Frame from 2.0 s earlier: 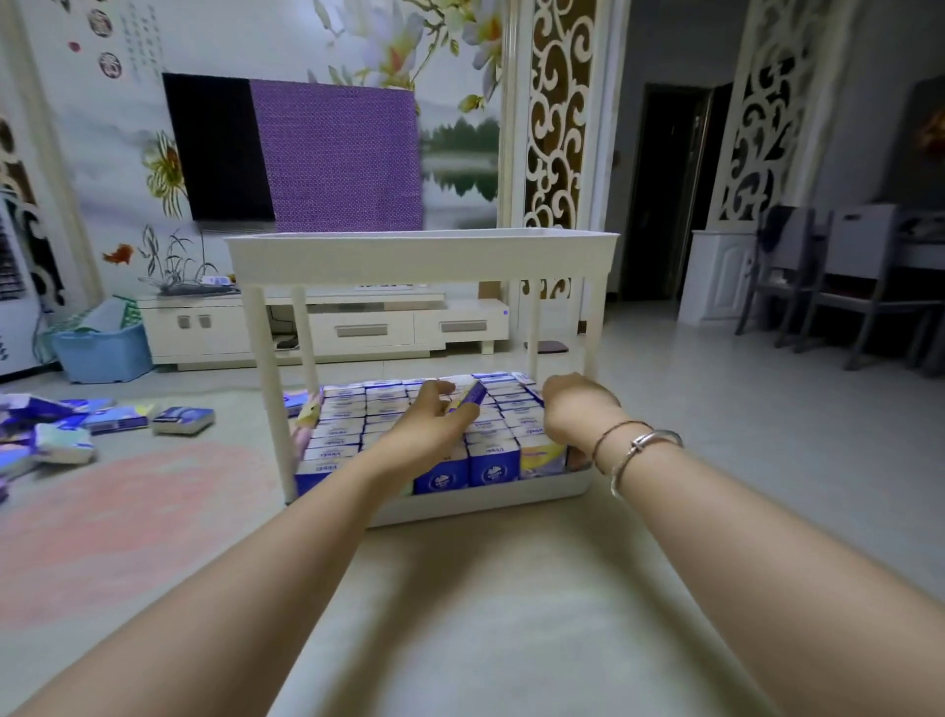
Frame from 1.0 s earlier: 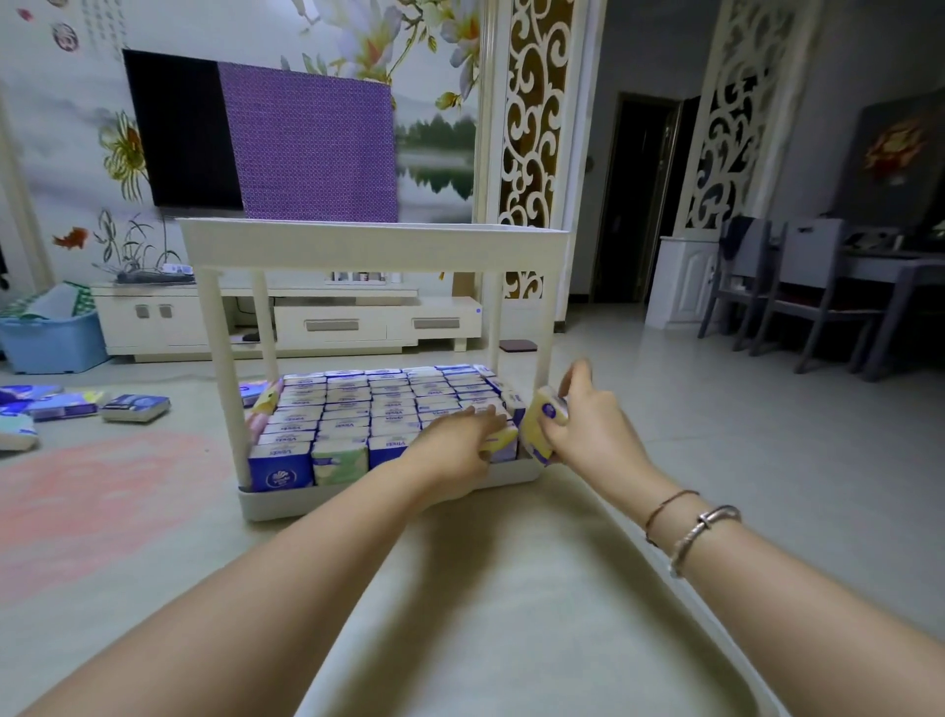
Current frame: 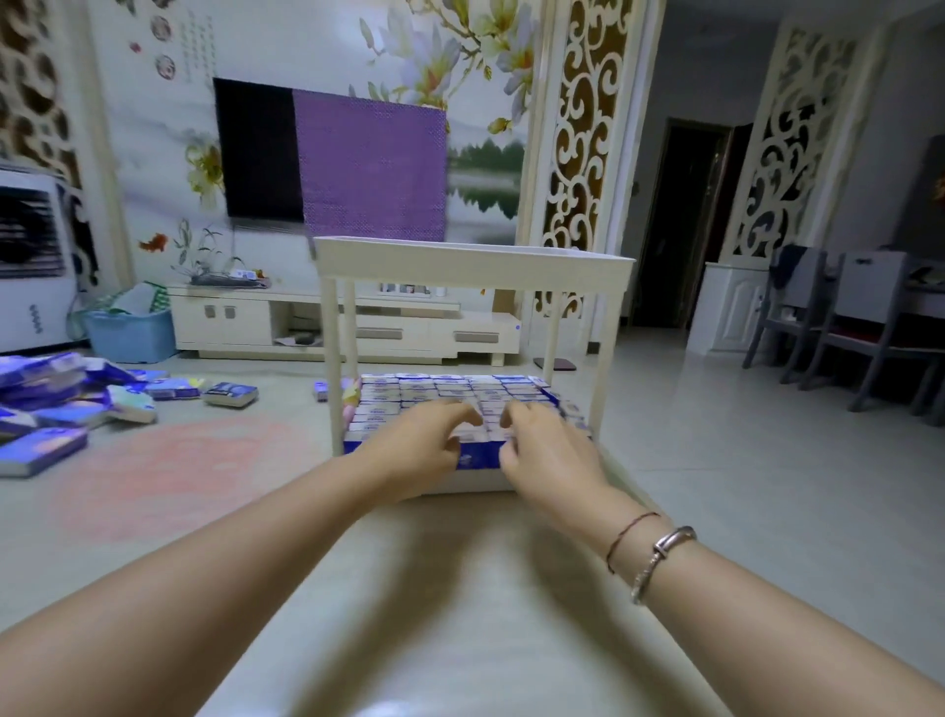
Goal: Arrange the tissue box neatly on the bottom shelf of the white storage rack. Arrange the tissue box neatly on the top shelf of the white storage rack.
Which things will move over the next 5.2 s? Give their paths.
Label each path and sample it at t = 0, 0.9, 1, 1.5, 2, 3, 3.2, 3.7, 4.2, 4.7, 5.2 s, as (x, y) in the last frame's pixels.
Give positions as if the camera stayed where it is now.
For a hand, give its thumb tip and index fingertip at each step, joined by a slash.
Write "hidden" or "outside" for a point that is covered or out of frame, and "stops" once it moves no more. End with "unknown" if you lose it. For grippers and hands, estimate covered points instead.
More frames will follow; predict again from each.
pastel blue tissue pack: hidden (66, 438) (73, 435) (26, 413) (7, 429) (91, 423) (95, 424) (90, 427) (227, 354) (330, 300) (410, 259)
green and blue tissue pack: hidden (111, 399) (111, 399) (103, 412) (62, 411) (112, 420) (116, 421) (110, 435) (232, 253) (398, 157) (461, 207)
lavender and pink tissue pack: (325, 389) (325, 389) (325, 389) (325, 389) (325, 389) (261, 396) (229, 390) (112, 419) (186, 275) (362, 171) (453, 241)
left hand: (452, 436)/(481, 415) (84, 433)/(31, 416) (88, 428)/(47, 414) (24, 395)/(47, 397) (49, 385)/(72, 405) (141, 412)/(122, 393) (147, 425)/(116, 388) (155, 459)/(117, 405) (268, 336)/(204, 207) (367, 222)/(372, 170) (410, 272)/(426, 249)
right hand: (513, 429)/(505, 411) (125, 401)/(141, 379) (120, 402)/(135, 374) (96, 421)/(121, 379) (75, 417)/(64, 395) (243, 405)/(251, 397) (215, 386)/(229, 390) (77, 405)/(93, 459) (200, 305)/(209, 296) (356, 199)/(364, 184) (444, 241)/(459, 234)

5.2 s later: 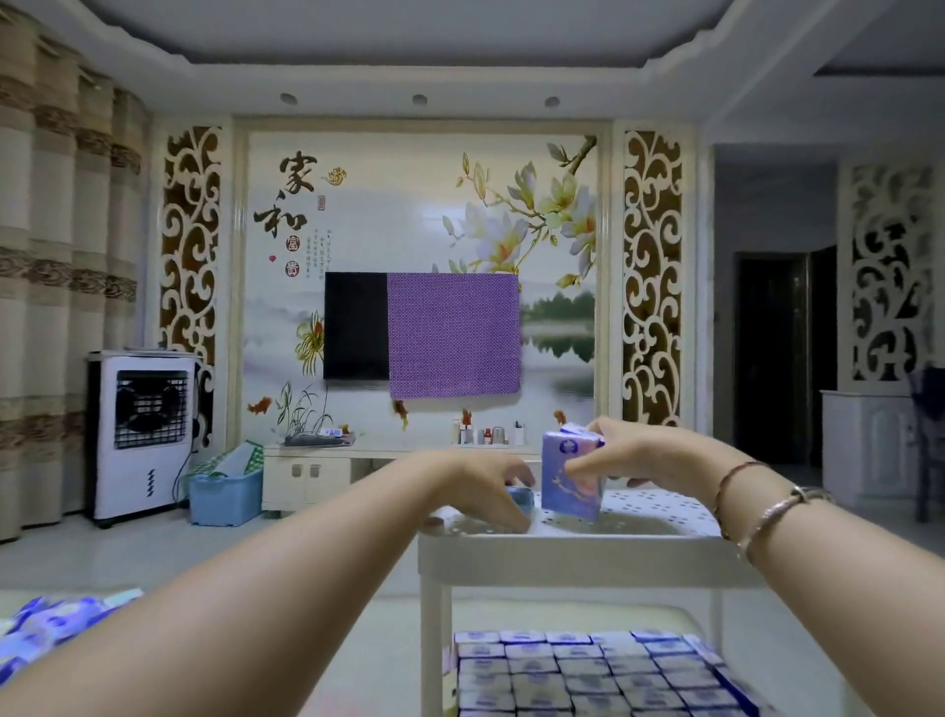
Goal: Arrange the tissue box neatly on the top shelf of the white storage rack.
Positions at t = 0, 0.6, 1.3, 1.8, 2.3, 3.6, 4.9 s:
pastel blue tissue pack: (518, 498) (452, 471) (450, 473) (447, 474) hidden hidden (447, 456)
green and blue tissue pack: (579, 432) (488, 436) (476, 434) (472, 436) hidden hidden hidden
lavender and pink tissue pack: (571, 473) (489, 474) (482, 471) (486, 474) (484, 457) stops
left hand: (521, 523)/(535, 479) (465, 476)/(468, 441) (446, 491)/(462, 424) (441, 483)/(448, 438) (223, 611)/(271, 556) outside outside
right hand: (562, 476)/(575, 458) (493, 482)/(485, 448) (483, 485)/(487, 491) (486, 462)/(529, 495) (285, 498)/(317, 537) (81, 681)/(81, 632) outside/(344, 709)

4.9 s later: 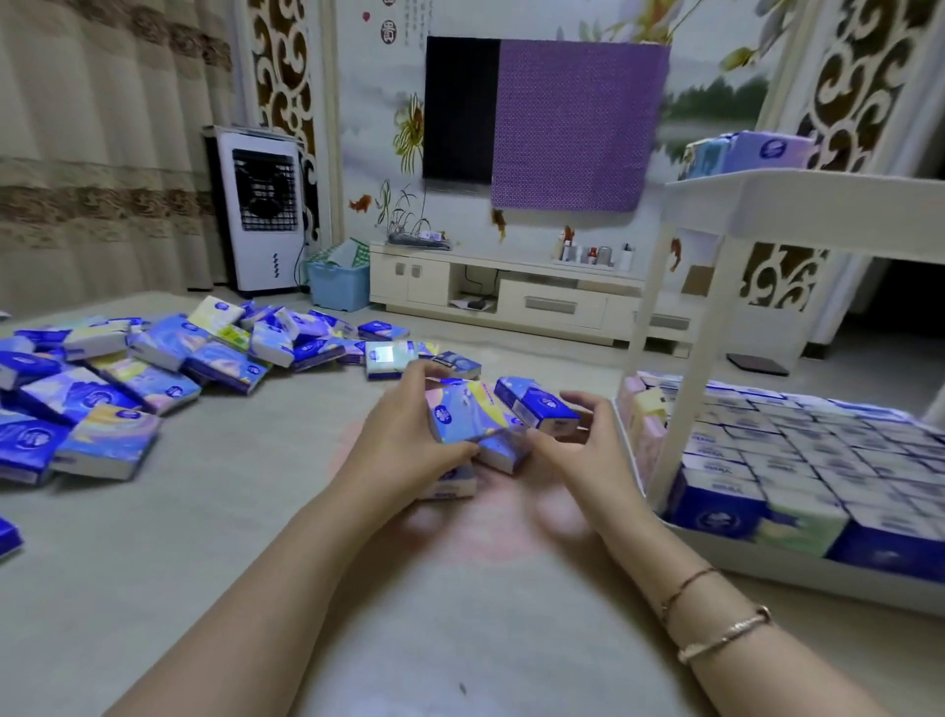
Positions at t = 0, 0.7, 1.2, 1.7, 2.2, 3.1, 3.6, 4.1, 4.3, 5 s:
blue pink and yellow tissue pack: (465, 409) (449, 419) (432, 402) (540, 346) outside (805, 125) (777, 136) (833, 100) hidden hidden
dark blue tissue pack: (536, 405) (471, 405) (458, 396) (517, 359) (910, 8) (810, 178) (767, 184) (802, 151) stops
blue and peach tissue pack: (503, 449) (503, 449) (517, 431) (584, 369) outside (805, 105) (787, 117) hidden hidden hidden
left hand: (481, 445)/(453, 380) (493, 454)/(479, 394) (474, 416)/(453, 382) (563, 399)/(535, 346) outside (775, 189)/(766, 130) (728, 212)/(716, 141) (758, 172)/(757, 128) (680, 155)/(682, 81) (234, 330)/(203, 309)
right hand: (528, 432)/(555, 395) (511, 383)/(487, 436) (495, 445)/(525, 420) (564, 313)/(541, 367) (863, 45)/(905, 15) (808, 215)/(783, 189) (776, 186)/(739, 193) (908, 104)/(896, 51) (910, 40)/outside (355, 356)/(349, 342)

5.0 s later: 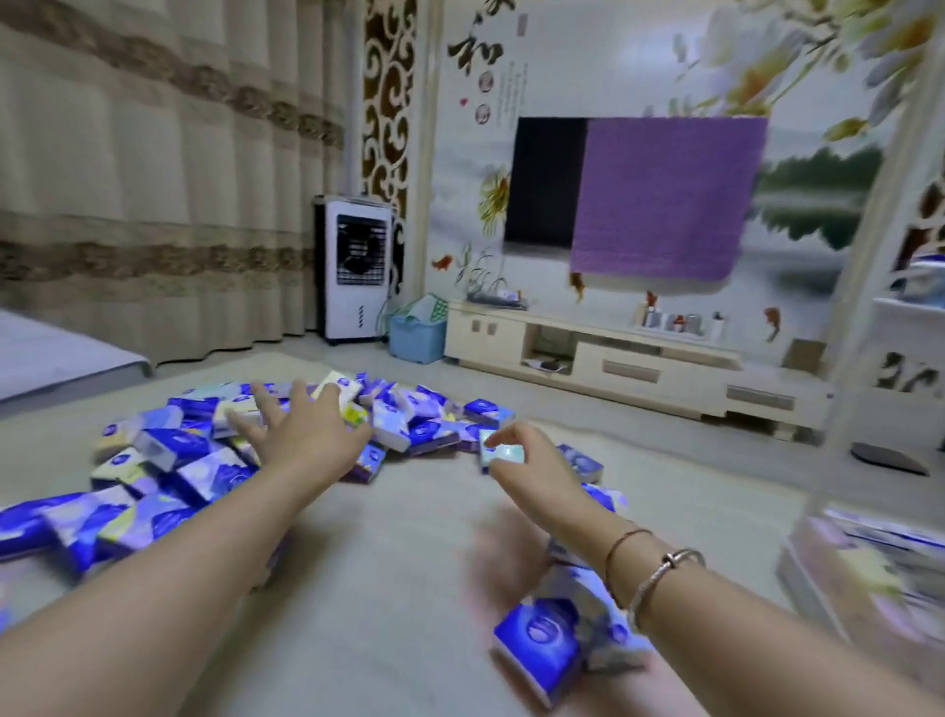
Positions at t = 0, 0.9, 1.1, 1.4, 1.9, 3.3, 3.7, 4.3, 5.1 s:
light blue tissue pack: hidden (399, 462) (433, 492) (520, 541) (540, 507) (525, 512) (584, 552) (651, 543) (793, 503)
blue and white tissue pack: hidden hidden hidden hidden (613, 536) (553, 506) (617, 546) (636, 546) (769, 516)
sky blue and pink tissue pack: hidden (439, 511) (482, 549) (554, 620) (566, 631) (637, 562) (655, 555) (600, 575) (695, 536)
left hand: (366, 419)/(336, 393) (432, 500)/(402, 447) (468, 542)/(445, 470) (551, 580)/(521, 511) (561, 531)/(526, 491) (586, 550)/(537, 463) (624, 610)/(608, 518) (634, 663)/(610, 551) (667, 643)/(694, 514)
right hand: (489, 461)/(483, 445) (415, 446)/(401, 437) (452, 480)/(432, 462) (556, 536)/(524, 503) (623, 562)/(624, 496) (628, 569)/(658, 554) (654, 572)/(683, 540) (624, 560)/(629, 569) (722, 585)/(748, 515)

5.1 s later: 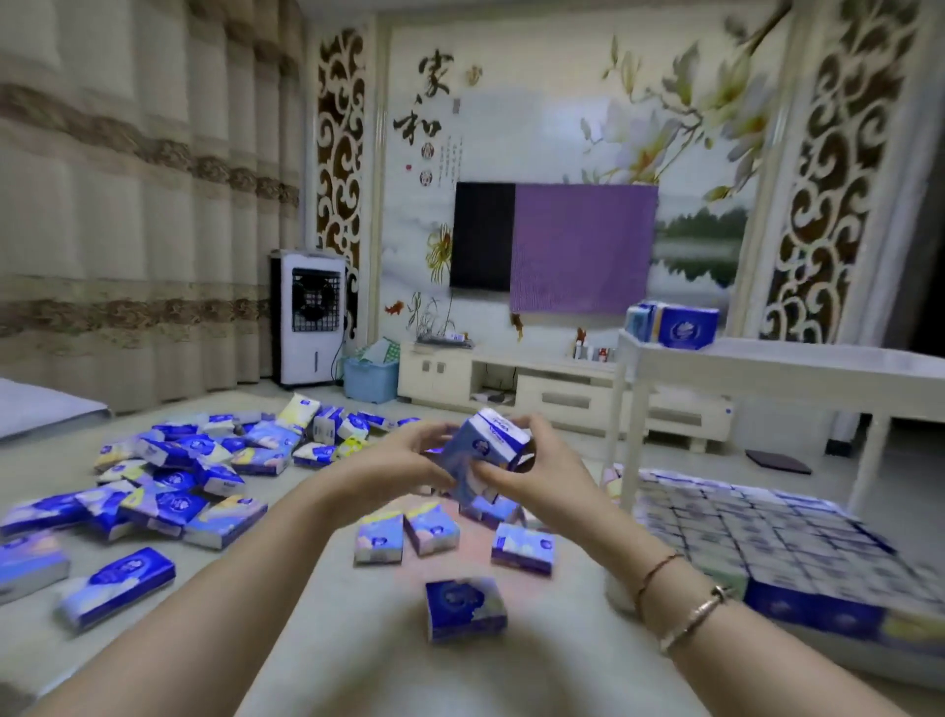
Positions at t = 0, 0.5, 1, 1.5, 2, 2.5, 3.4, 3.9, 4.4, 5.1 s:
light blue tissue pack: (511, 429) (789, 241) (734, 263) hidden hidden hidden hidden hidden hidden hidden
blue and white tissue pack: (501, 436) (769, 249) (727, 270) hidden hidden hidden hidden hidden hidden hidden
sky blue and pink tissue pack: (472, 452) (724, 285) (707, 311) (697, 317) (701, 325) (689, 322) (698, 329) stops
royal blue floral tissue pack: (465, 608) hidden hidden hidden hidden hidden (460, 608) (494, 537) (500, 518) (556, 449)
blue and orange tissue pack: (431, 528) hidden hidden hidden hidden hidden (432, 533) (446, 526) (477, 497) (540, 414)
left hand: (445, 494)/(478, 445) (680, 328)/(728, 274) (691, 322)/(711, 315) (676, 323)/(675, 333) (696, 339)/(705, 332) (684, 350)/(702, 338) (429, 542)/(428, 506) (450, 539)/(459, 502) (469, 483)/(480, 509) (554, 440)/(545, 417)
right hand: (474, 468)/(493, 438) (734, 293)/(744, 238) (713, 313)/(727, 283) (699, 308)/(694, 308) (713, 342)/(716, 340) (684, 339)/(680, 340) (474, 617)/(458, 561) (485, 566)/(502, 523) (479, 544)/(518, 514) (545, 476)/(566, 440)

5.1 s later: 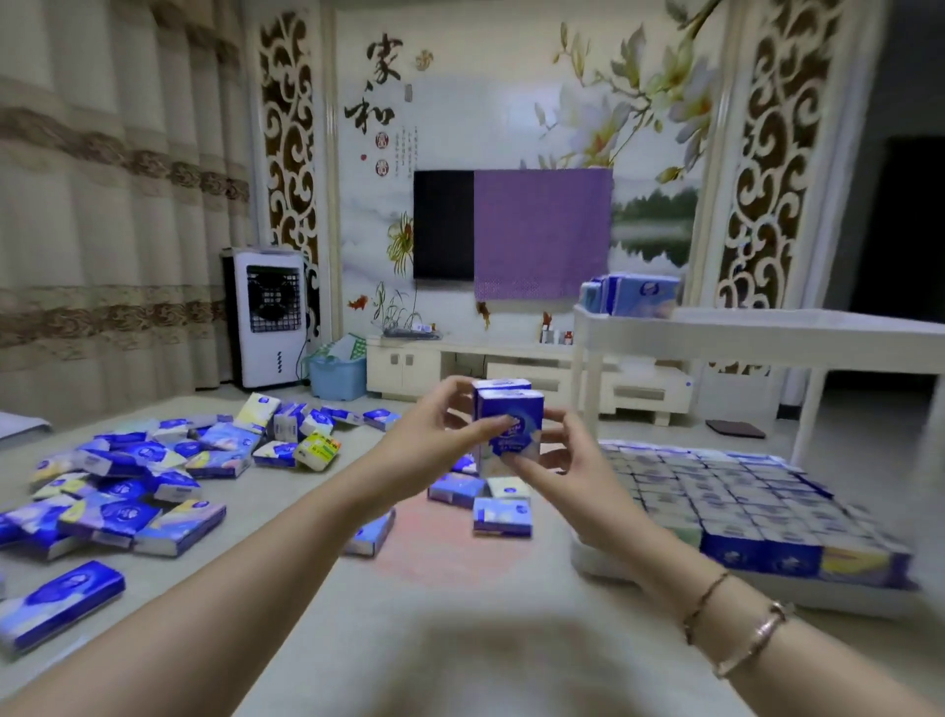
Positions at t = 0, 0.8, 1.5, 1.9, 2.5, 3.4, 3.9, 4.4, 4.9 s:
royal blue floral tissue pack: (511, 423) (691, 266) (717, 241) (676, 268) (648, 286) (659, 281) (667, 277) hidden hidden
blue and orange tissue pack: (495, 390) (630, 275) hidden hidden hidden hidden hidden hidden hidden
blue and yellow pastel tissue pack: (369, 532) hidden hidden hidden hidden hidden hidden hidden (389, 520)
blue patterned tissue pack: (502, 516) (502, 516) (502, 516) (502, 516) (502, 516) (502, 516) (502, 516) (502, 516) (476, 511)
left hand: (509, 415)/(500, 393) (644, 280)/(649, 240) (631, 234)/(625, 236) (601, 253)/(608, 255) (609, 278)/(611, 296) (602, 242)/(617, 297) (563, 219)/(552, 255) (445, 365)/(463, 389) (401, 527)/(375, 494)
right hand: (502, 451)/(521, 415) (659, 294)/(667, 283) (701, 258)/(705, 263) (676, 286)/(684, 283) (646, 307)/(654, 308) (639, 254)/(613, 299) (678, 178)/(664, 216) (491, 384)/(479, 378) (464, 518)/(473, 494)

